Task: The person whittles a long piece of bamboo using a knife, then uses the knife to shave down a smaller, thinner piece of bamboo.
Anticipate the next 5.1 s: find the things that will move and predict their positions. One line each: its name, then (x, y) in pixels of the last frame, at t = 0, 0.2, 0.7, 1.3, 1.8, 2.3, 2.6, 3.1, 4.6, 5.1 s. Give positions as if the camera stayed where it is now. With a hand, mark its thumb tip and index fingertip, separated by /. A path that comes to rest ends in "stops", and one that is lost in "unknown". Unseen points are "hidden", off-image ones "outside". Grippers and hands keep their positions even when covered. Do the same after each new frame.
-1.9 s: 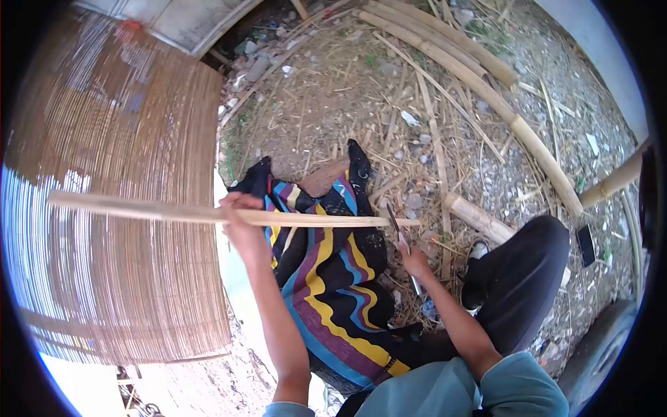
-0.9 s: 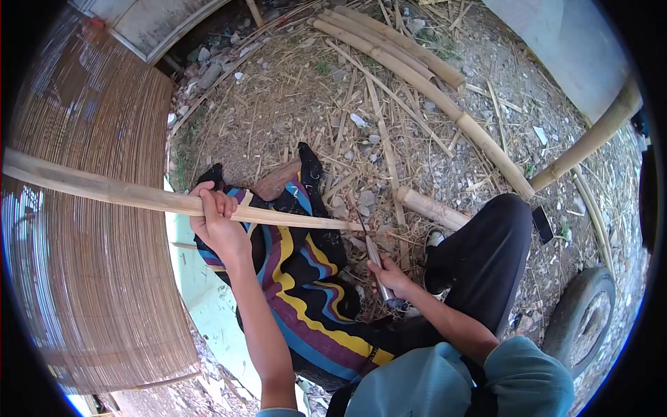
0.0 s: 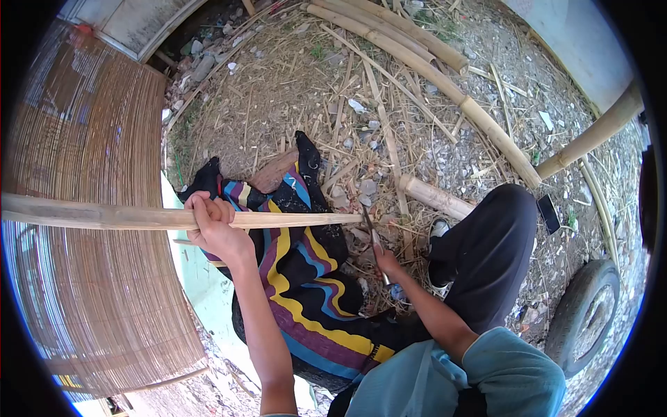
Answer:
long flat bamboo strip: (181, 219) (184, 205) (204, 134) (166, 126) (184, 126) (212, 106) (264, 103) (295, 105) (343, 139) (347, 136)
metal-handled knife: (375, 240) (381, 249) (395, 208) (381, 124) (388, 132) (382, 128) (357, 125) (328, 138) (368, 109) (385, 83)
left hand: (195, 193)/(207, 195) (205, 181)/(218, 181) (265, 157)/(260, 154) (227, 159)/(219, 150) (235, 165)/(229, 152) (249, 149)/(253, 146) (298, 143)/(303, 148) (315, 157)/(324, 157) (350, 175)/(352, 186) (354, 184)/(358, 197)
right hand: (375, 241)/(374, 250) (382, 247)/(381, 260) (396, 213)/(391, 227) (392, 151)/(396, 160) (401, 142)/(386, 164) (398, 150)/(386, 165) (375, 164)/(387, 151) (362, 150)/(368, 123) (389, 132)/(415, 113) (404, 103)/(428, 92)

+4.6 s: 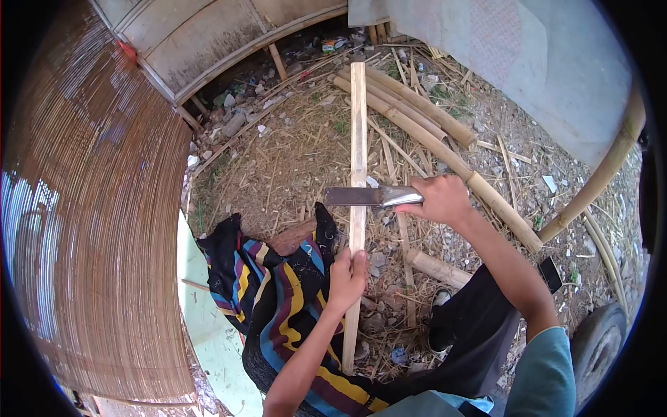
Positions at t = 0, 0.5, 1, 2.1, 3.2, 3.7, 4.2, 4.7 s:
long flat bamboo strip: (357, 219) (361, 217) (362, 219) (353, 225) (213, 219) (202, 255) (202, 258) (216, 276)
metal-handled knife: (379, 196) (395, 173) (390, 163) (374, 205) (404, 167) (396, 175) (398, 207) (339, 279)
left hand: (361, 250)/(362, 259) (364, 257)/(366, 268) (364, 260)/(361, 271) (357, 260)/(352, 264) (241, 230)/(247, 218) (224, 241)/(227, 239) (230, 234)/(237, 238) (228, 260)/(253, 254)
right hand: (395, 216)/(419, 199) (409, 192)/(431, 180) (399, 198)/(421, 180) (389, 212)/(407, 192) (418, 184)/(436, 182) (411, 190)/(430, 186) (398, 214)/(395, 227) (348, 294)/(346, 301)

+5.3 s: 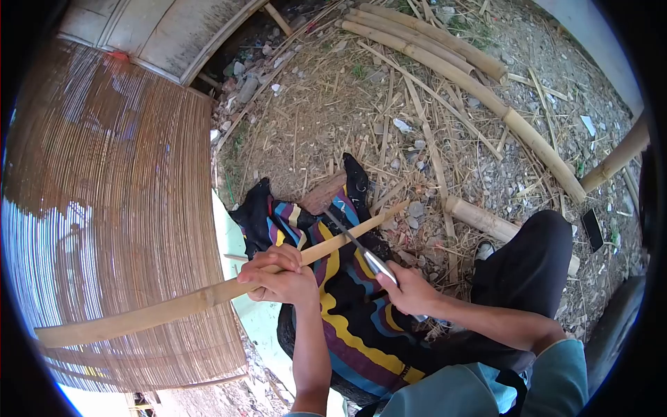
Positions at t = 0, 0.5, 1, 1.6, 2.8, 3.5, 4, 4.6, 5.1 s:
long flat bamboo strip: (231, 289) (227, 288) (224, 271) (226, 276) (213, 238) (205, 267) (225, 303) (230, 297) (226, 313)
metal-handled knife: (371, 257) (370, 249) (382, 244) (383, 247) (380, 232) (355, 259) (346, 281) (376, 255) (355, 254)
left hand: (238, 275)/(274, 261) (231, 274)/(266, 261) (216, 258)/(252, 246) (221, 261)/(257, 257) (203, 247)/(223, 225) (232, 258)/(245, 242) (242, 307)/(262, 272) (244, 300)/(267, 263) (241, 298)/(262, 278)
right hand: (379, 273)/(383, 275) (380, 265)/(385, 262) (389, 252)/(394, 261) (385, 257)/(389, 263) (383, 239)/(381, 254) (370, 278)/(373, 284) (362, 300)/(366, 293) (383, 276)/(385, 275) (360, 263)/(369, 271)

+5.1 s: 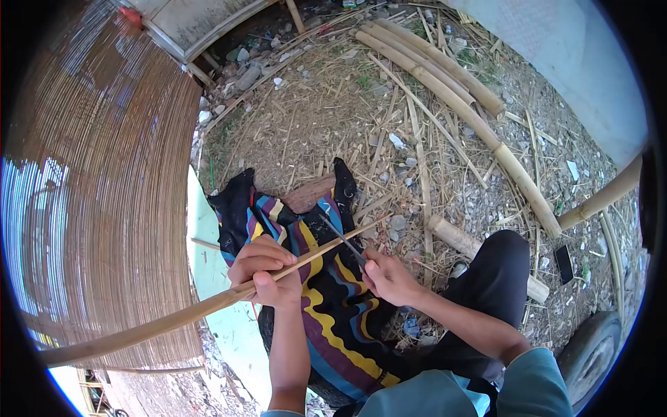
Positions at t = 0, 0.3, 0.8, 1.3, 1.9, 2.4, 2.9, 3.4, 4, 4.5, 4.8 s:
long flat bamboo strip: (231, 296) (238, 310) (232, 304) (227, 301) (232, 297) (230, 287) (228, 297) (232, 294) (248, 309) (262, 300) (243, 279)
metal-handled knife: (354, 251) (329, 262) (337, 265) (351, 252) (341, 253) (327, 263) (326, 267) (348, 248) (379, 250) (344, 258) (362, 246)
left hand: (255, 280)/(274, 261) (250, 272)/(267, 284) (230, 269)/(251, 285) (232, 269)/(250, 285) (237, 264)/(255, 280) (218, 255)/(257, 270) (227, 258)/(259, 280) (229, 255)/(261, 278) (248, 271)/(281, 289) (256, 262)/(292, 277) (226, 244)/(264, 266)
right hand: (360, 260)/(365, 271) (336, 270)/(343, 280) (339, 269)/(343, 274) (351, 260)/(357, 264) (350, 259)/(357, 275) (331, 269)/(336, 274) (331, 277)/(339, 279) (354, 254)/(363, 269) (379, 245)/(382, 264) (352, 268)/(357, 278) (362, 246)/(364, 255)

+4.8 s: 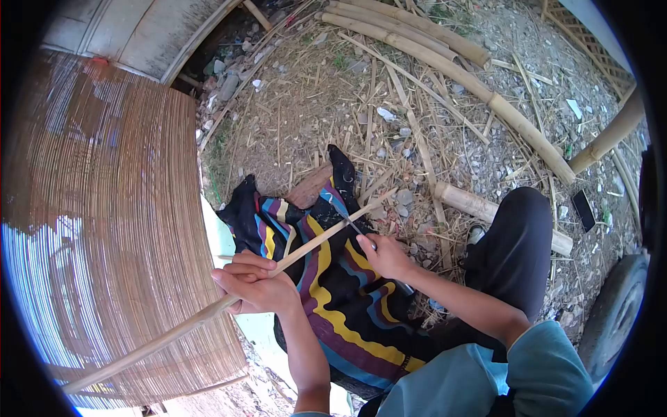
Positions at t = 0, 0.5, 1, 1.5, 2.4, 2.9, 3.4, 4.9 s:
long flat bamboo strip: (231, 298) (239, 309) (232, 300) (253, 331) (238, 305) (235, 308) (236, 309) (207, 285)
metal-handled knife: (362, 235) (352, 233) (359, 232) (390, 238) (363, 235) (334, 252) (410, 253) (361, 248)
left hand: (209, 269)/(250, 282) (222, 281)/(262, 292) (213, 272)/(252, 282) (246, 294)/(279, 306) (223, 271)/(260, 288) (225, 272)/(258, 291) (227, 274)/(259, 291) (183, 302)/(220, 269)
right hand: (360, 235)/(367, 242) (354, 238)/(361, 246) (358, 230)/(366, 243) (379, 227)/(389, 245) (361, 238)/(369, 250) (337, 259)/(348, 266) (394, 227)/(407, 245) (360, 246)/(367, 263)

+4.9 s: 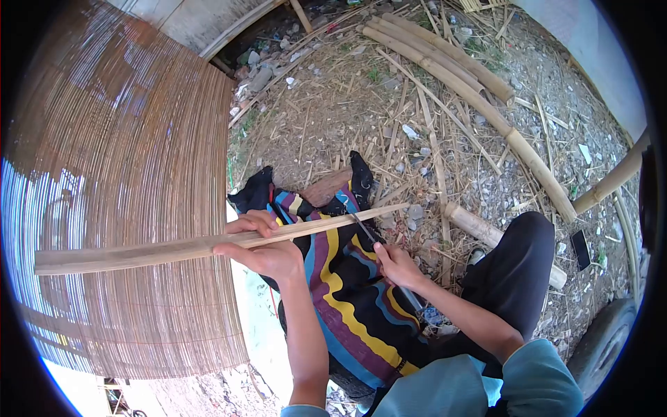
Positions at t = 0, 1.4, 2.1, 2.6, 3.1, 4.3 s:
long flat bamboo strip: (238, 241) (246, 271) (267, 274) (278, 278) (275, 276) (284, 267)
left hand: (208, 253)/(254, 228) (225, 296)/(274, 263) (241, 309)/(294, 268) (254, 317)/(305, 272) (250, 313)/(303, 270) (247, 300)/(330, 248)
right hand: (377, 241)/(379, 260) (375, 244)/(384, 261) (374, 233)/(381, 253) (378, 235)/(385, 254) (385, 232)/(394, 263) (386, 235)/(387, 260)

